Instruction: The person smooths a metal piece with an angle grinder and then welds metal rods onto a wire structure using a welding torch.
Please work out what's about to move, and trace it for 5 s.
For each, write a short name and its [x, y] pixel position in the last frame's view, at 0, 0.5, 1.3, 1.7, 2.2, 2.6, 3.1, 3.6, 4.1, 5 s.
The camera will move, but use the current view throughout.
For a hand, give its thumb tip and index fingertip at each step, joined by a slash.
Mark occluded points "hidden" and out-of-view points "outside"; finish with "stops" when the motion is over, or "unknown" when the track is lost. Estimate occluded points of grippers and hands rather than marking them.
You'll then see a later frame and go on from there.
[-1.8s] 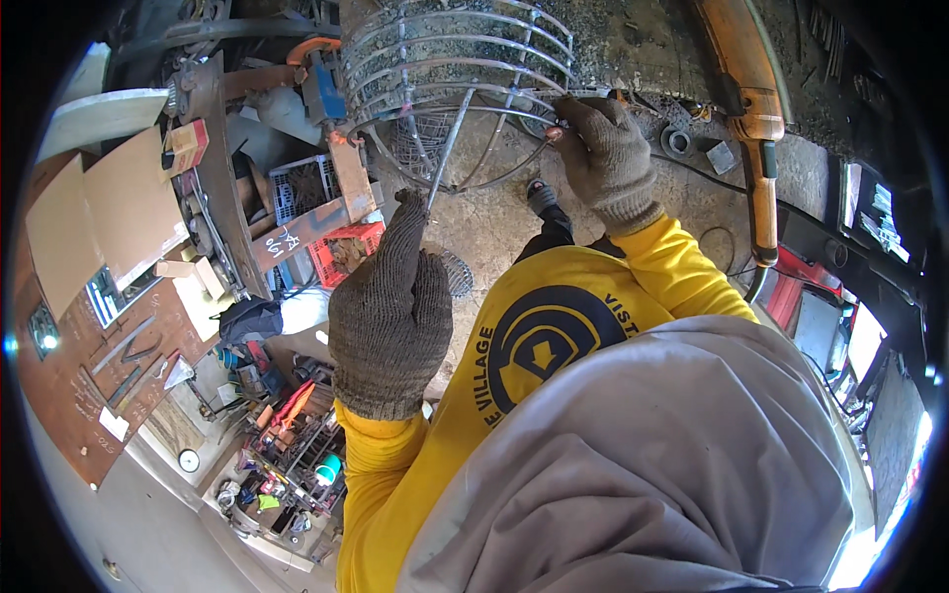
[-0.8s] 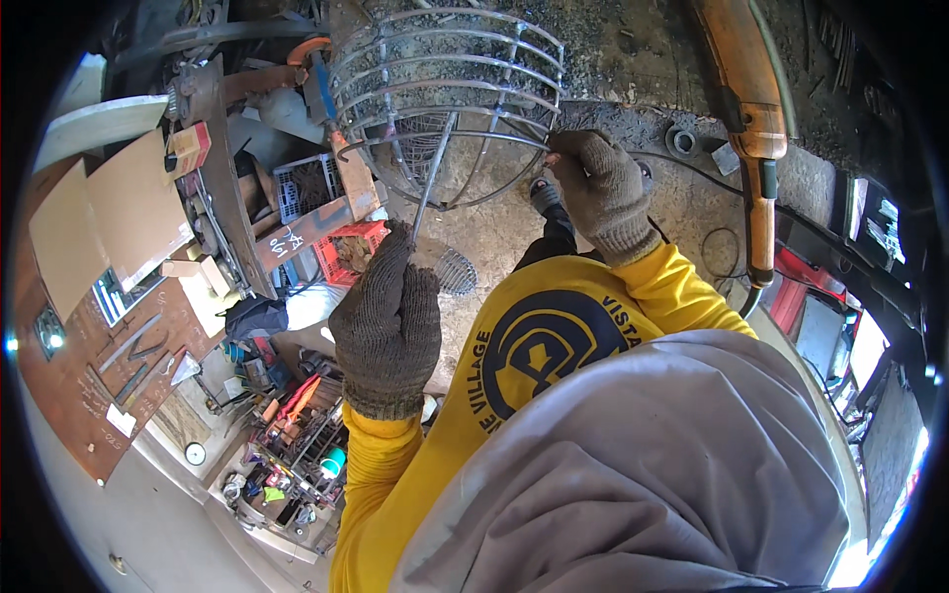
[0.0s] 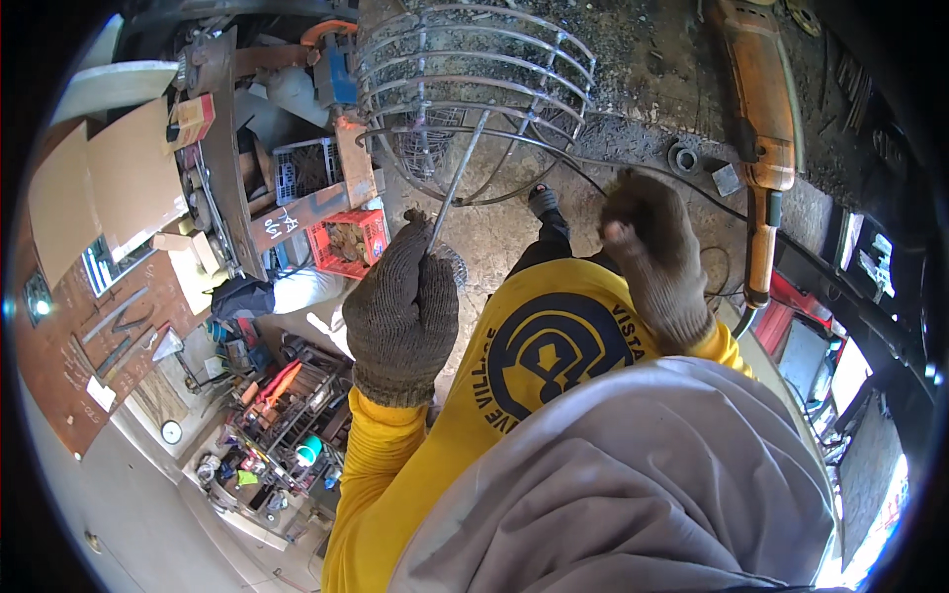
welding electrode holder with electrode: hidden hidden [896, 328] [906, 321] [908, 346] [906, 353] hidden [885, 296] [824, 242] [785, 245]
left hand: [431, 262]/[418, 226] [427, 255]/[414, 222] [433, 238]/[424, 211] [439, 226]/[430, 199] [431, 235]/[422, 212] [442, 234]/[426, 209] [448, 230]/[435, 211] [448, 234]/[430, 215] [429, 235]/[418, 208] unknown
right hand: [609, 228]/[626, 185] [664, 272]/[656, 233] [871, 323]/[877, 323] [881, 283]/[883, 296] [888, 301]/[880, 301] [884, 315]/[882, 317] unknown

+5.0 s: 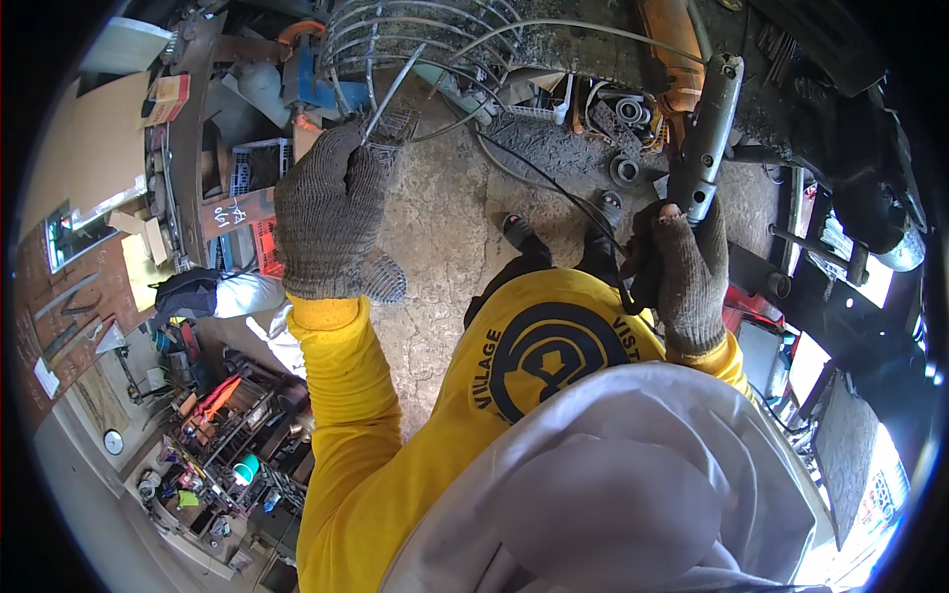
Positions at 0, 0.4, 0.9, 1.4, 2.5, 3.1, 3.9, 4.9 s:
welding electrode holder with electrode: [704, 148] [697, 149] [729, 166] [698, 158] [725, 170] [697, 165] stops
right hand: [671, 204]/[666, 192] [658, 211]/[661, 190] [676, 218]/[677, 195] [657, 212]/[657, 199] [664, 225]/[679, 187] [655, 217]/[656, 206] [644, 221]/[655, 190] [652, 216]/[653, 202]

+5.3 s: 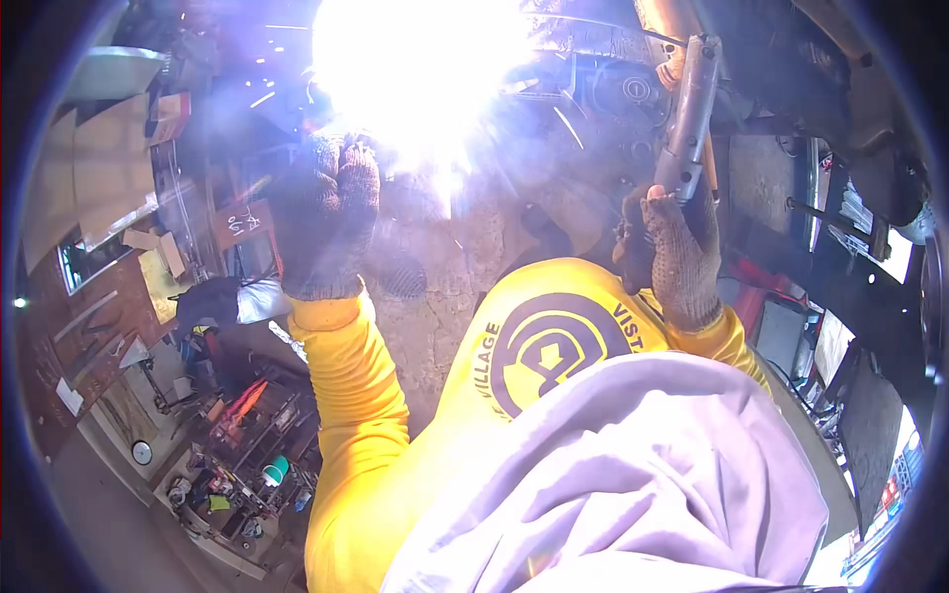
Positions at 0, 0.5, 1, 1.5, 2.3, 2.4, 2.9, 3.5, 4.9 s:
welding electrode holder with electrode: [687, 127] [727, 143] [701, 134] [699, 134] [724, 141] [717, 138] [706, 139] [701, 139] [777, 170]
short straight metal rod: [381, 85] [381, 85] [391, 84] [394, 85] [390, 85] [389, 86] [408, 85] hidden [397, 114]
curved metal wire: [406, 52] [406, 53] [417, 52] [419, 51] [414, 52] [414, 52] [432, 53] hidden [432, 53]
left hand: [357, 150]/[349, 127] [355, 147]/[354, 124] [365, 153]/[359, 119] [369, 150]/[363, 122] [366, 153]/[364, 138] [363, 153]/[357, 133] [385, 158]/[374, 121] [383, 150]/[376, 122] [375, 195]/[368, 167]
right hand: [652, 189]/[657, 166] [679, 199]/[679, 161] [666, 193]/[662, 180] [664, 193]/[662, 183] [680, 198]/[679, 165] [680, 199]/[675, 174] [673, 198]/[672, 189] [674, 200]/[677, 166] [732, 229]/[722, 195]

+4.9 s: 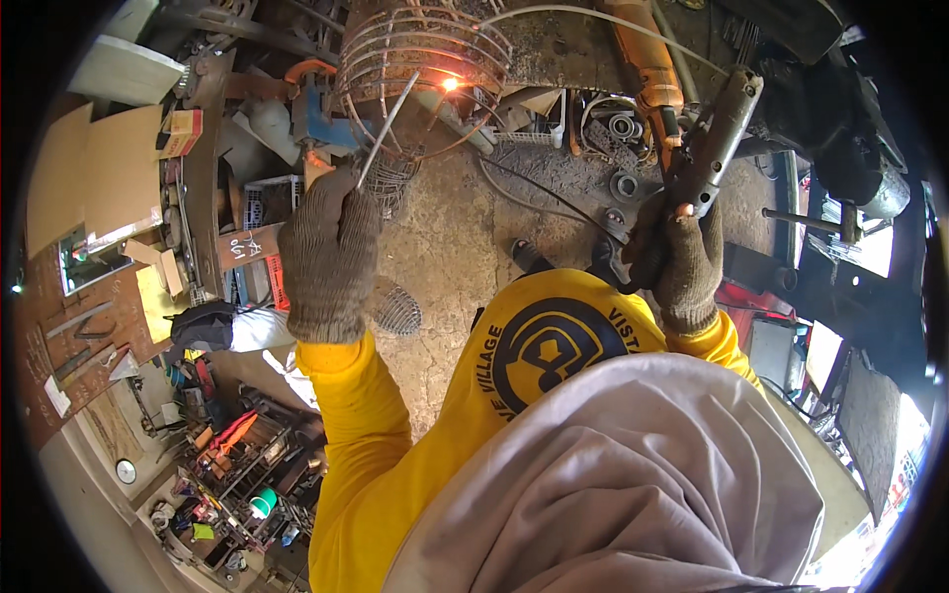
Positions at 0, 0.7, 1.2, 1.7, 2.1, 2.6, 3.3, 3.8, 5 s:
welding electrode holder with electrode: [715, 148] [271, 245] [265, 272] [274, 258] [280, 254] [275, 245] [307, 255] [326, 245] [205, 193]
short straight metal rod: [387, 127] [360, 152] [307, 211] [322, 204] [331, 201] [335, 191] hidden hidden [425, 155]
left hand: [366, 194]/[361, 171] [412, 270]/[376, 242] [368, 308]/[332, 274] [371, 307]/[342, 271] [372, 306]/[346, 269] [369, 302]/[348, 267] [436, 319]/[398, 274] [425, 338]/[407, 282] [253, 252]/[253, 217]
right hand: [679, 206]/[670, 183] [334, 306]/[331, 224] [517, 104]/[481, 110] [510, 104]/[473, 99] [507, 110]/[470, 105] [536, 119]/[480, 121] [490, 235]/[473, 239] [436, 259]/[407, 253] [406, 158]/[407, 145]

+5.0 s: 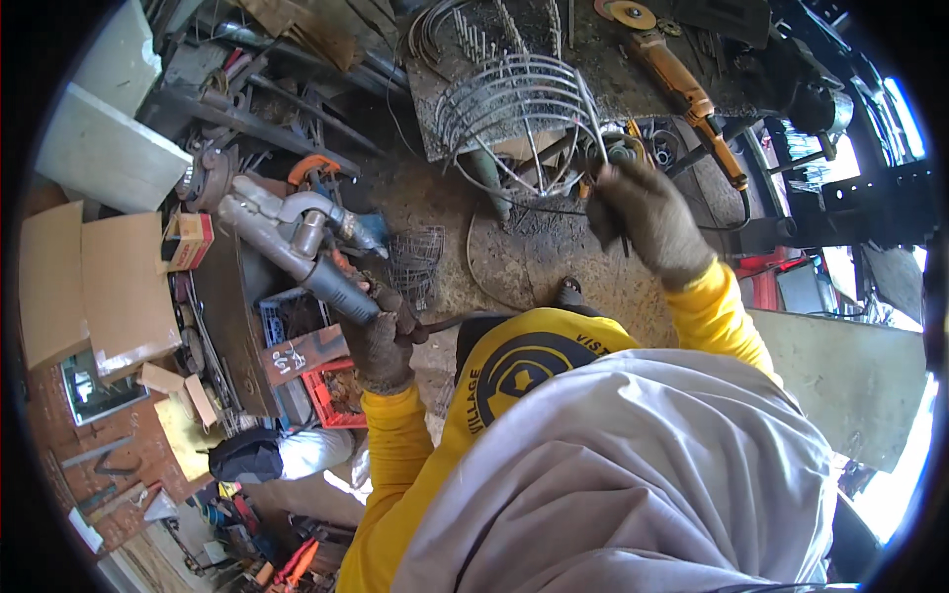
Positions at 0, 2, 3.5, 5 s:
welding electrode holder with electrode: [301, 255] [371, 125] [443, 139] [437, 141]
short straight metal rod: [608, 170] [484, 151] [488, 146] [495, 151]
left hand: [389, 317]/[366, 284] [377, 193]/[388, 168] [438, 158]/[467, 158] [419, 164]/[452, 166]
right hand: [599, 173]/[577, 168] [511, 168]/[519, 165] [501, 197]/[507, 177] [513, 207]/[515, 187]

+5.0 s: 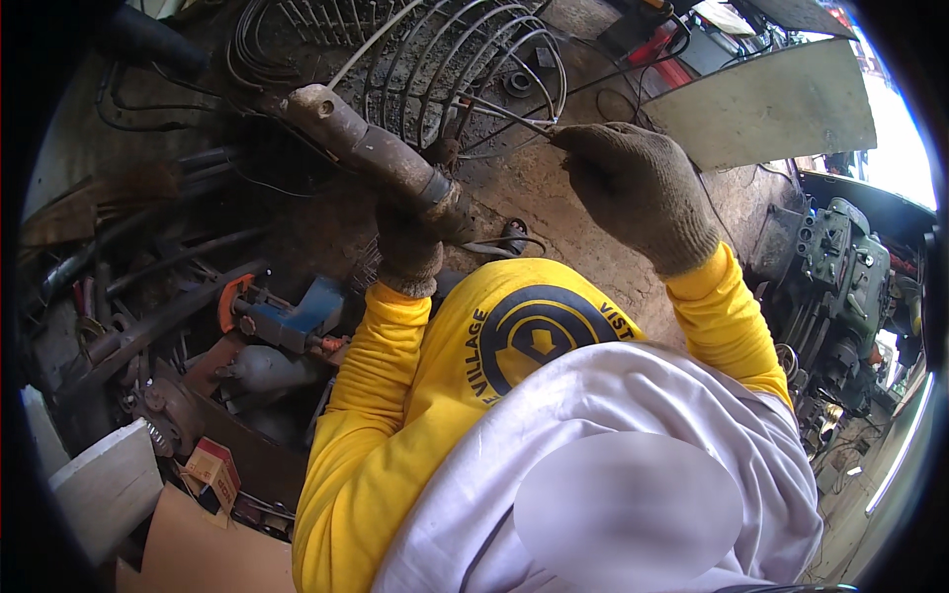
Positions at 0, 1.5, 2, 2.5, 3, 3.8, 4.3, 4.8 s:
welding electrode holder with electrode: [378, 157] [232, 270] [231, 267] [252, 263] [262, 265] [282, 264] [305, 281] [313, 283]
left hand: [377, 195]/[421, 168] [259, 282]/[296, 256] [275, 276]/[290, 257] [289, 276]/[305, 267] [294, 269]/[310, 266] [313, 271]/[327, 266] [317, 279]/[344, 275] [321, 284]/[350, 275]
right hand: [583, 161]/[567, 140] [578, 164]/[575, 146] [573, 164]/[571, 144] [573, 162]/[570, 139] [571, 162]/[572, 143] [567, 161]/[566, 141] [570, 160]/[566, 140] [563, 166]/[565, 141]

